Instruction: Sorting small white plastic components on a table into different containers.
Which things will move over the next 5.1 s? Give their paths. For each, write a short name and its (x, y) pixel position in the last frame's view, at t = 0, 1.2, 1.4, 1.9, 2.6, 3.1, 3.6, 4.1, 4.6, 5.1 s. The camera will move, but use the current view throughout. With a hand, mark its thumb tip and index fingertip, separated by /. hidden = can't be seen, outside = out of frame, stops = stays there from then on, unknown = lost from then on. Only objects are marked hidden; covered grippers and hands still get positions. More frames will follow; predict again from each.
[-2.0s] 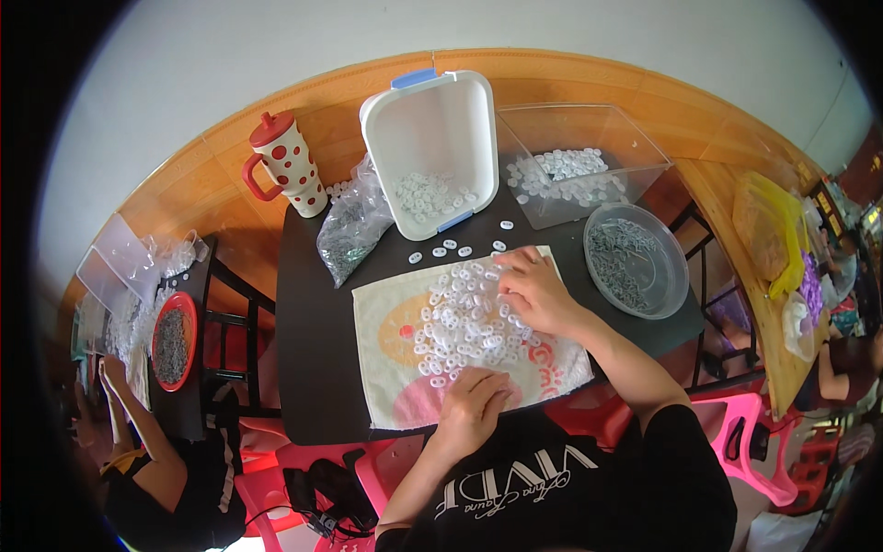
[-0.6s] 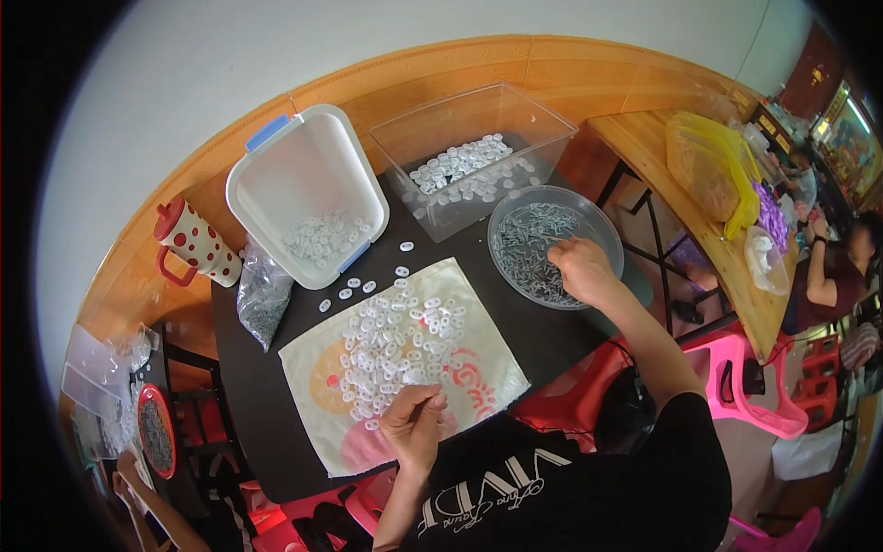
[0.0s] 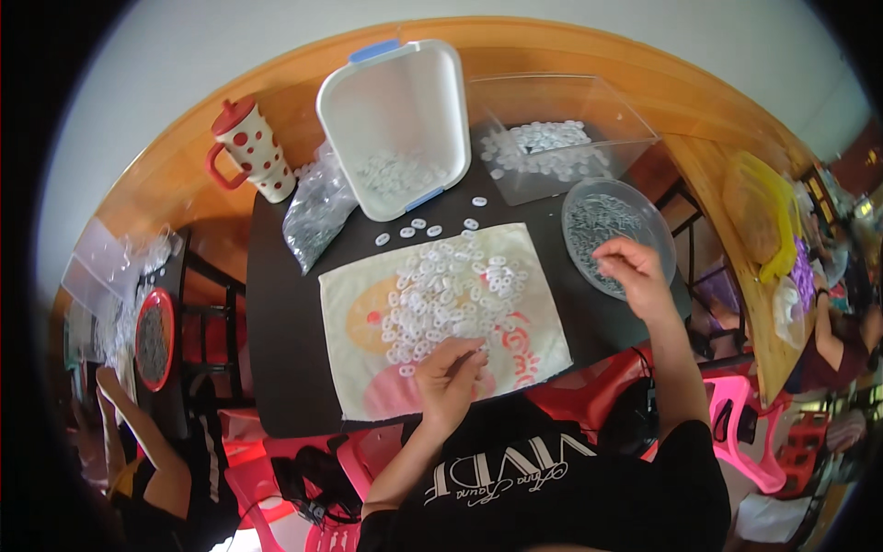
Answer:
thin metal pin: (597, 262) (477, 351) (479, 349) (479, 348) hidden hidden hidden hidden hidden hidden
white oval plastic piece: hidden hidden hidden hidden hidden (510, 325) (486, 340) (510, 336) (531, 332) (551, 328)
right hand: (600, 267)/(593, 262) (486, 351)/(488, 348) (489, 353)/(491, 350) (491, 347)/(479, 340) (537, 313)/(533, 306) (515, 327)/(508, 322) (495, 338)/(485, 333) (544, 322)/(538, 315) (542, 330)/(533, 327) (560, 329)/(558, 328)

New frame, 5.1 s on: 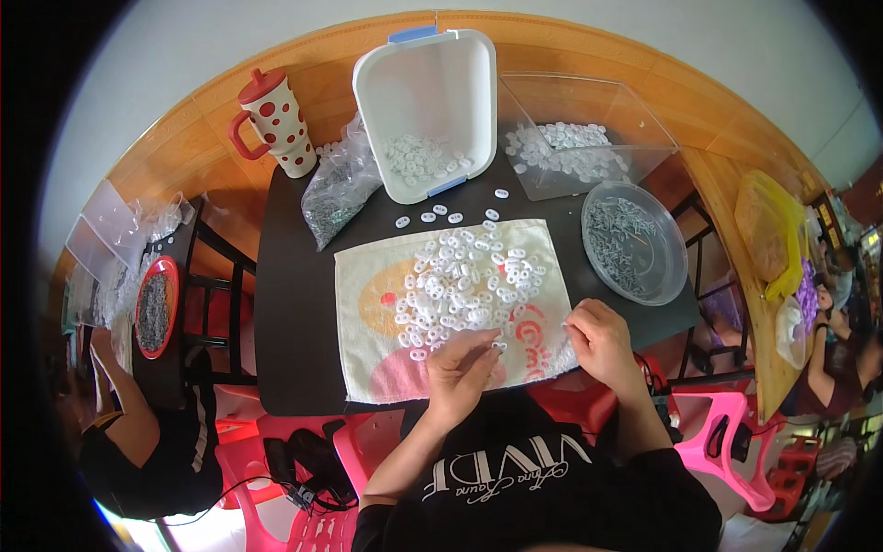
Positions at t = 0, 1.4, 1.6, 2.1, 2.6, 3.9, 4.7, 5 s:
white oval plastic piece: (566, 324) (497, 332) (496, 337) (506, 340) stops
right hand: (574, 326)/(572, 324) (507, 333)/(509, 331) (506, 336)/(507, 335) (514, 341)/(516, 341) (515, 339)/(517, 341) (521, 331)/(522, 329) stops

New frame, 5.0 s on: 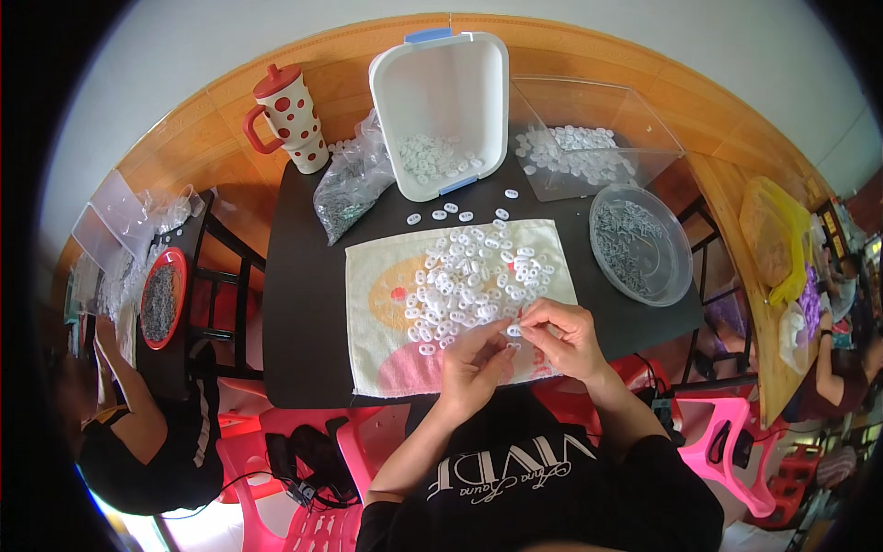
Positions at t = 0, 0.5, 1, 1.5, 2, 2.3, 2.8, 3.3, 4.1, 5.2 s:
white oval plastic piece: (515, 330) (513, 329) (509, 336) (511, 336) (512, 338) (513, 339) (515, 341) (514, 343) hidden (608, 143)
left hand: (511, 354)/(511, 321) (510, 354)/(509, 320) (506, 350)/(507, 321) (503, 348)/(510, 323) (504, 353)/(516, 330) (503, 352)/(515, 330) (506, 352)/(513, 334) (503, 352)/(510, 336) (500, 369)/(514, 352) (507, 362)/(512, 341)
right hand: (524, 330)/(525, 329) (524, 330)/(525, 329) (520, 336)/(523, 336) (523, 337)/(526, 339) (538, 345)/(526, 342) (536, 344)/(524, 341) (530, 340)/(526, 337) (532, 341)/(526, 340) (533, 370)/(531, 362) (607, 163)/(610, 164)

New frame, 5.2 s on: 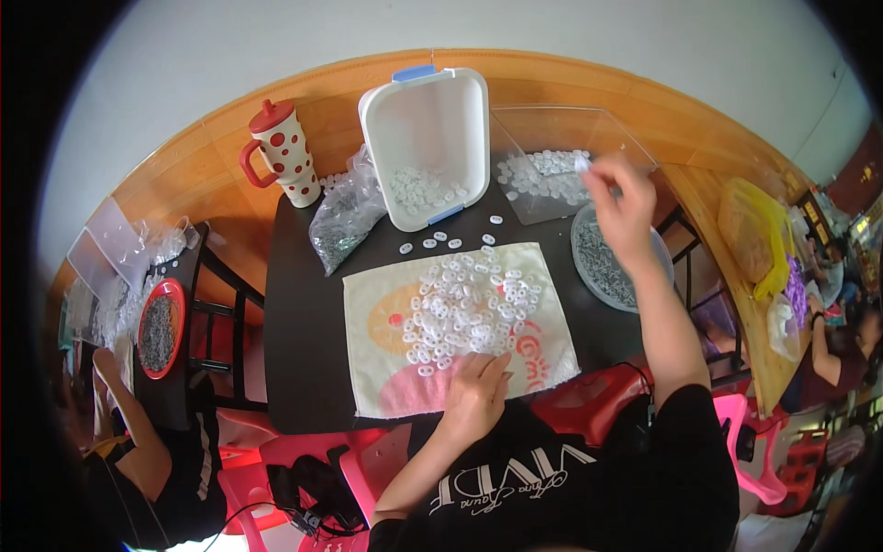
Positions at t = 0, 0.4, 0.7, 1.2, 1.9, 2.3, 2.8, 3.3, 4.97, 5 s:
small white plastic ring: hidden hidden hidden (492, 297) (535, 338) (519, 343) (515, 351) (508, 354) (523, 359) (523, 359)
thin metal pin: hidden hidden hidden hidden hidden hidden (623, 258) (613, 265) (524, 354) (524, 354)
left hand: (503, 377)/(506, 356) (508, 379)/(513, 360) (509, 380)/(514, 361) (502, 374)/(503, 356) (475, 345)/(479, 331) (515, 354)/(518, 345) (510, 356)/(517, 345) (505, 359)/(511, 349) (519, 365)/(515, 335) (519, 366)/(515, 335)
right hand: (583, 184)/(586, 185) (511, 326)/(501, 314) (504, 318)/(495, 312) (499, 301)/(494, 295) (545, 345)/(538, 339) (541, 344)/(540, 339) (619, 284)/(616, 281) (615, 273)/(612, 267) (532, 352)/(525, 341) (532, 352)/(524, 341)

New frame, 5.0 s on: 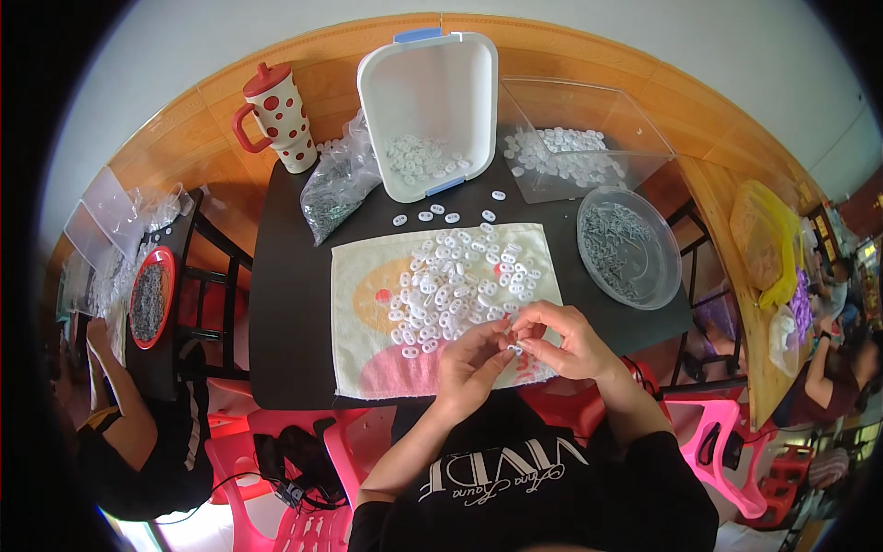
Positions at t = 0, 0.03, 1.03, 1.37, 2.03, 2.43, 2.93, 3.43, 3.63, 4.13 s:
small white plastic ring: (515, 348) (515, 348) (492, 335) (483, 334) (492, 331) (503, 334) (490, 334) (482, 326) (486, 328) (489, 334)
left hand: (510, 354)/(508, 322) (511, 355)/(509, 322) (487, 344)/(486, 329) (471, 340)/(468, 324) (481, 334)/(487, 329) (492, 343)/(496, 326) (485, 343)/(486, 324) (481, 335)/(483, 324) (481, 337)/(483, 319) (486, 347)/(490, 330)
right hand: (524, 342)/(518, 330) (525, 342)/(517, 330) (540, 319)/(536, 314) (511, 337)/(511, 330) (506, 343)/(508, 339) (511, 338)/(515, 342) (536, 331)/(529, 329) (520, 347)/(511, 337) (518, 331)/(513, 323) (512, 329)/(506, 320)

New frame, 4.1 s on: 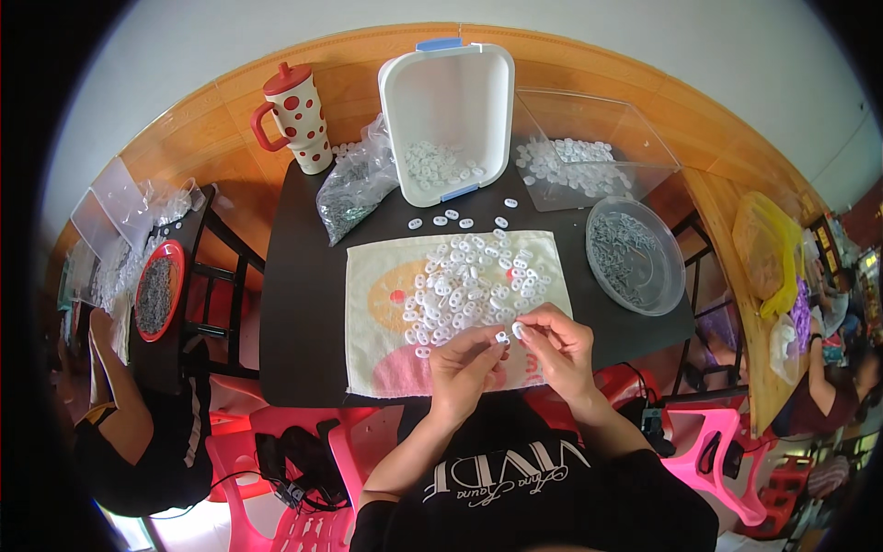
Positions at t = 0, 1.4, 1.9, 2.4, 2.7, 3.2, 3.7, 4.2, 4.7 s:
left hand: (497, 349)/(501, 332) (491, 336)/(493, 319) (494, 340)/(494, 328) (493, 343)/(494, 331) (496, 344)/(494, 331) (501, 354)/(499, 341) (502, 359)/(507, 340) (495, 370)/(514, 336) (495, 373)/(509, 352)
right hand: (524, 332)/(518, 323) (524, 326)/(520, 312) (522, 331)/(518, 321) (521, 332)/(518, 322) (519, 334)/(515, 324) (517, 342)/(511, 332) (523, 355)/(513, 347) (522, 375)/(517, 367) (517, 384)/(518, 377)

